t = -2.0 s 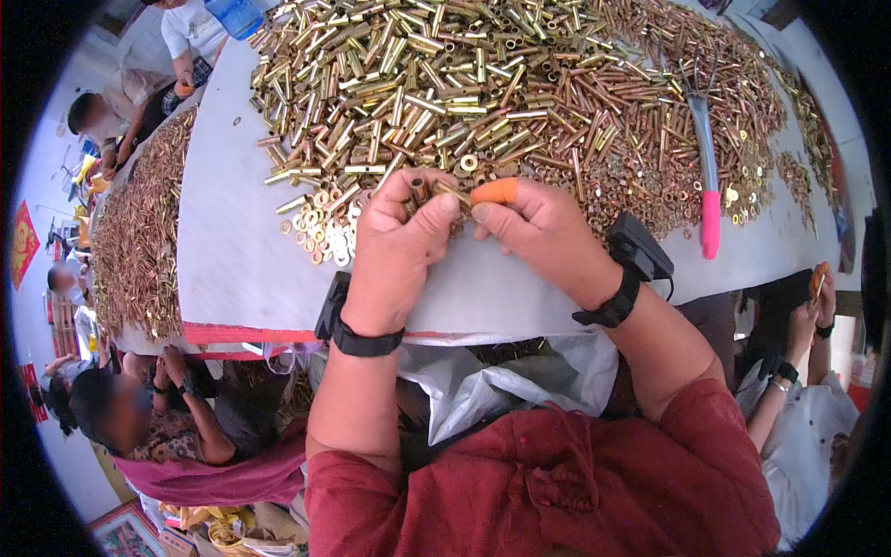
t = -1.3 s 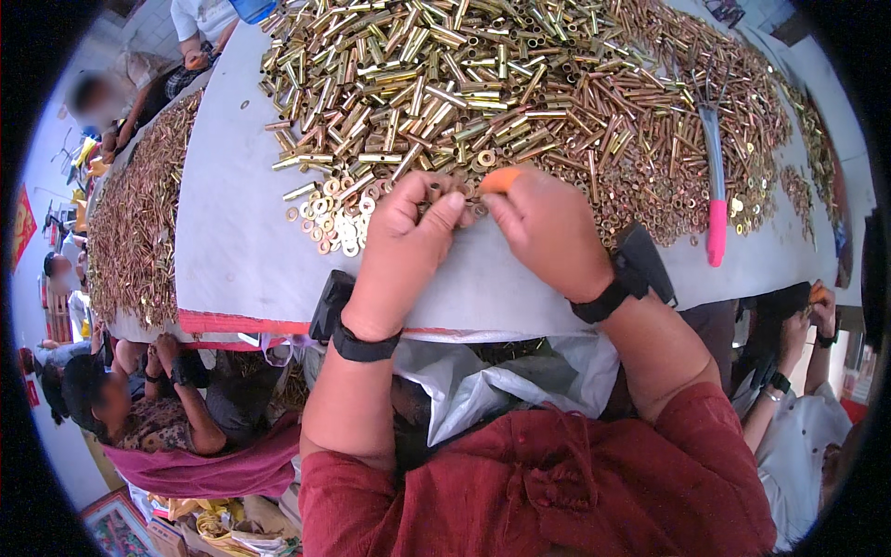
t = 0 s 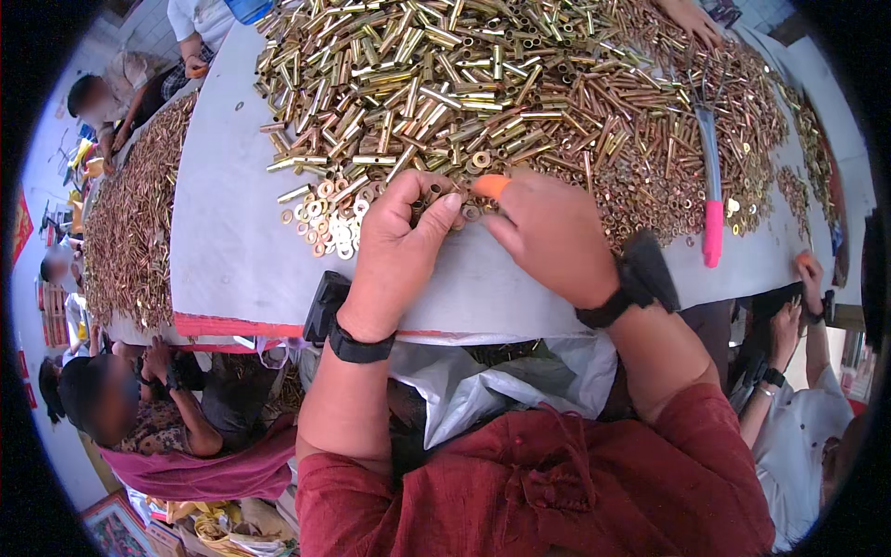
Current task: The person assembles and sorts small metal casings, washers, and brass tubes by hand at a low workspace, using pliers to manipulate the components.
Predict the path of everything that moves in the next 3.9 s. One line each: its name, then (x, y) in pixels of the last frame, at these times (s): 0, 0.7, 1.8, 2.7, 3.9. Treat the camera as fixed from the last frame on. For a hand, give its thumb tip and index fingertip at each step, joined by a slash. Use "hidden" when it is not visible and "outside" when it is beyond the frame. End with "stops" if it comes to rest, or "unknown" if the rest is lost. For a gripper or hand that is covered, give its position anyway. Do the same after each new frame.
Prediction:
brass sleeve with bolt: (445, 195) (464, 212) (446, 205) (517, 297) hidden
left hand: (455, 203)/(455, 203) (472, 226)/(461, 219) (460, 214)/(455, 212) (515, 302)/(514, 291) (450, 191)/(430, 179)
right hand: (501, 216)/(506, 207) (498, 214)/(488, 192) (495, 200)/(487, 201) (582, 154)/(586, 130) (578, 117)/(577, 87)

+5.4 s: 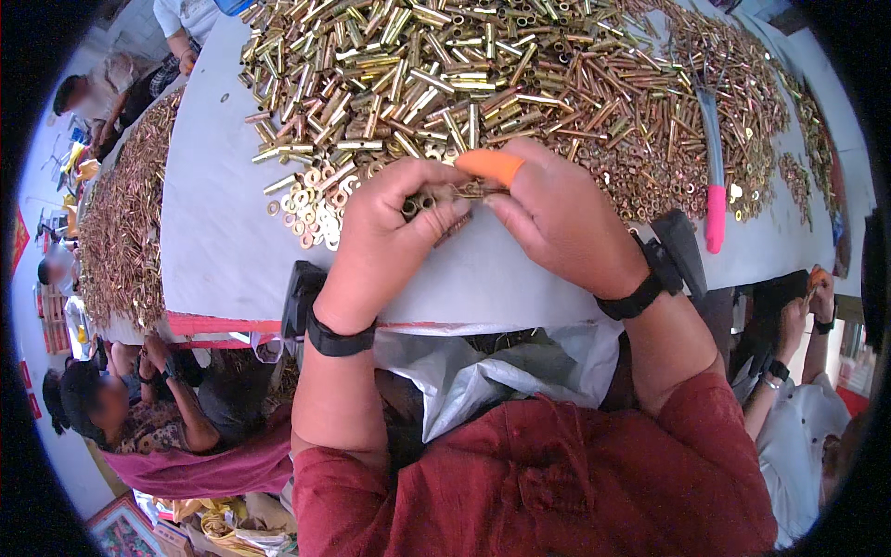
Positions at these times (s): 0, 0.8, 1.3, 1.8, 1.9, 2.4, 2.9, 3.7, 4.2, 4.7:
bunch of brass sleeves: (420, 203) (363, 182) (374, 185) (422, 182) (452, 184) (456, 182) (417, 198) (435, 210) (435, 216) (436, 209)
copper-colored threaded bolt: (471, 192) (397, 159) (412, 164) hidden hidden hidden hidden (469, 202) (468, 210) (468, 201)
left hand: (454, 208)/(454, 182) (398, 168)/(408, 167) (409, 174)/(417, 175) (437, 184)/(433, 176) (461, 195)/(451, 179) (477, 197)/(466, 194) (450, 204)/(446, 188) (459, 218)/(457, 211) stops
right hand: (498, 198)/(476, 162) (498, 208)/(506, 204) (482, 191)/(486, 168) (488, 198)/(487, 182) (505, 178)/(504, 164) (511, 170)/(502, 154) (490, 209)/(485, 174) (485, 187)/(476, 179) (482, 213)/(490, 192) (484, 191)/(490, 183)

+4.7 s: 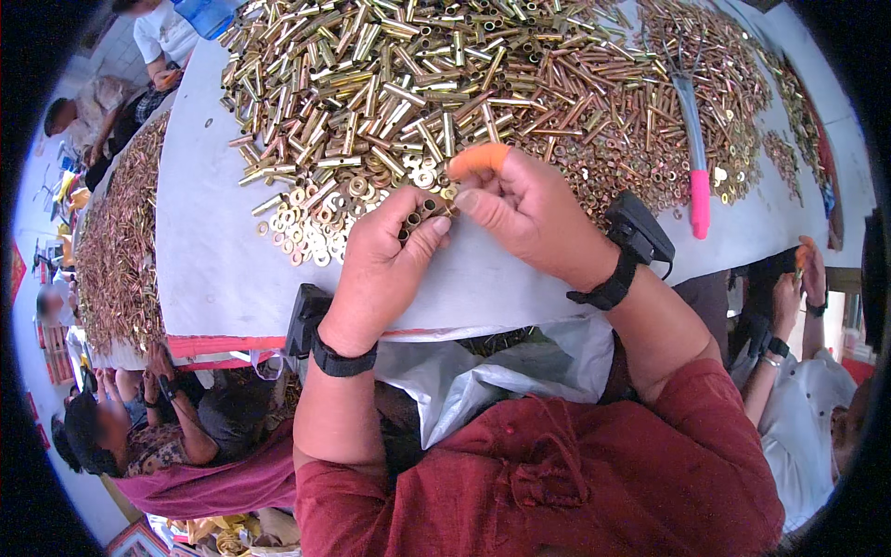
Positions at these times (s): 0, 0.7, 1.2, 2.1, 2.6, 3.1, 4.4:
bunch of brass sleeves: (418, 217) (404, 207) (432, 235) (375, 199) (402, 214) (395, 217) (419, 216)
copper-colored threaded bolt: (448, 207) (434, 206) (461, 226) hidden hidden hidden hidden
copper-colored threaded bolt: hidden hidden hidden (449, 207) (461, 194) (449, 204) (457, 198)
left hand: (446, 224)/(438, 222) (433, 215)/(431, 212) (462, 239)/(463, 220) (406, 196)/(410, 187) (431, 212)/(425, 194) (438, 214)/(435, 196) (447, 216)/(441, 200)
right hand: (462, 197)/(469, 188) (475, 196)/(470, 212) (558, 140)/(550, 127) (486, 202)/(478, 187) (497, 191)/(493, 173) (476, 208)/(461, 181) (479, 187)/(472, 182)

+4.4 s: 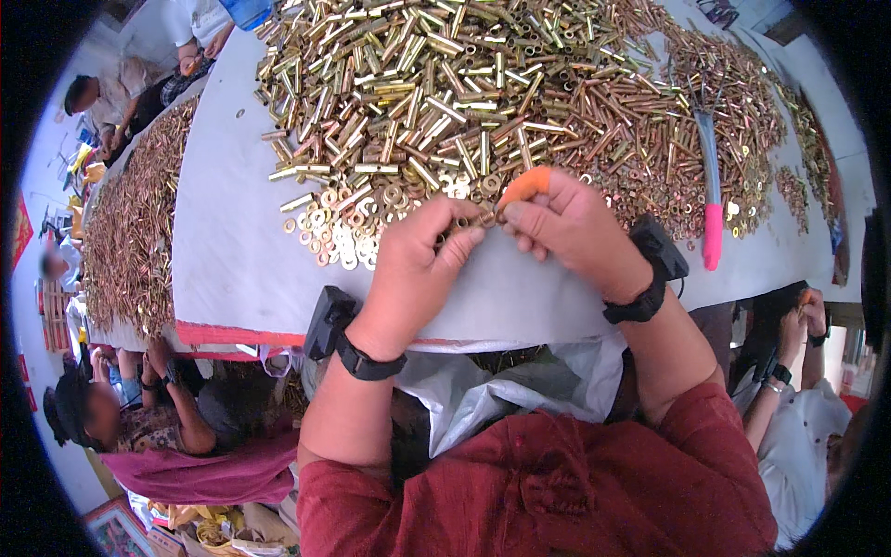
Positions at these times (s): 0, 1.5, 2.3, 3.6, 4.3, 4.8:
bunch of brass sleeves: (445, 234) (418, 235) (423, 241) (407, 211) (420, 224) (474, 299)
copper-colored threaded bolt: (483, 220) hidden hidden (435, 195) (455, 208) (512, 319)
left hand: (473, 237)/(468, 221) (444, 230)/(440, 231) (452, 243)/(444, 245) (436, 206)/(439, 208) (451, 216)/(449, 208) (506, 310)/(505, 302)
right hand: (505, 211)/(498, 206) (495, 226)/(500, 214) (476, 242)/(482, 228) (475, 265)/(457, 203) (496, 228)/(477, 206) (586, 199)/(576, 177)

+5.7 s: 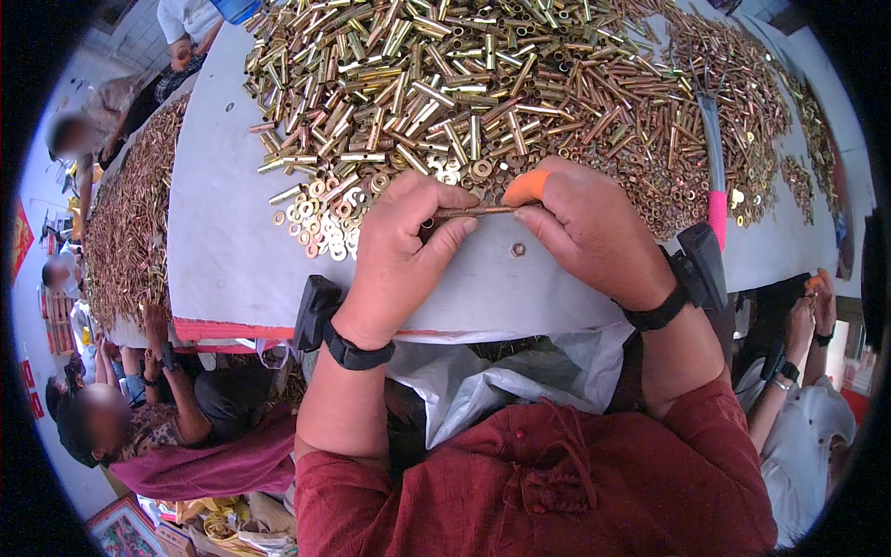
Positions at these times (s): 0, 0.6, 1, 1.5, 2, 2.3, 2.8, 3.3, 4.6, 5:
white woven sack: (494, 379) (494, 379) (494, 379) (494, 379) (494, 379) (494, 379) (494, 379) (494, 379) (499, 361) (503, 366)
bunch of brass sleeves: (429, 223) (413, 171) (403, 272) (395, 416) (367, 429) (380, 423) (395, 448) (410, 413) (360, 405) (388, 357)
copper-colored threaded bolt: (487, 210) (459, 213) (452, 308) (443, 429) (443, 445) (449, 443) (447, 452) (461, 424) (375, 408) (384, 345)
left hand: (467, 223)/(465, 207) (432, 179)/(435, 189) (396, 207)/(417, 200) (392, 426)/(402, 399) (361, 442)/(370, 408) (377, 434)/(383, 402) (387, 458)/(398, 438) (403, 419)/(413, 411) (353, 402)/(364, 394) (385, 359)/(405, 342)
right hand: (529, 212)/(525, 200) (491, 209)/(489, 195) (491, 225)/(481, 210) (483, 427)/(478, 411) (477, 439)/(472, 427) (485, 442)/(477, 427) (488, 457)/(469, 441) (488, 431)/(471, 404) (482, 429)/(477, 414) (488, 478)/(486, 463)

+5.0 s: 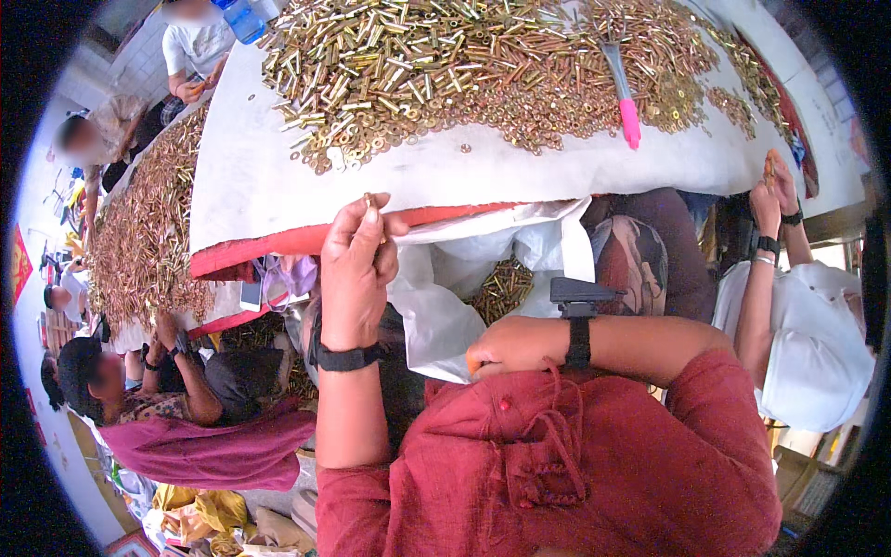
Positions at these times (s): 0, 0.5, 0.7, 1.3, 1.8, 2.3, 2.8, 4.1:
white woven sack: (480, 285) (462, 273) stops
bunch of brass sleeves: (372, 212) (391, 133) (381, 137) (389, 144) (394, 146) (395, 146) stops
copper-colored threaded bolt: (369, 201) (408, 119) (398, 122) (408, 131) (414, 131) (414, 133) stops
left hand: (369, 208)/(384, 202) (402, 127)/(407, 129) (395, 131)/(399, 131) (405, 139)/(404, 140) (412, 142)/(409, 141) (409, 141)/(408, 142) (420, 151)/(415, 147) (415, 149)/(410, 148)
right hand: (478, 379)/(475, 369) (464, 160)/(463, 152) (450, 136)/(450, 128) (436, 120)/(434, 115) (428, 120)/(419, 112) (456, 144)/(450, 131) (439, 138)/(434, 127) (432, 124)/(434, 126)

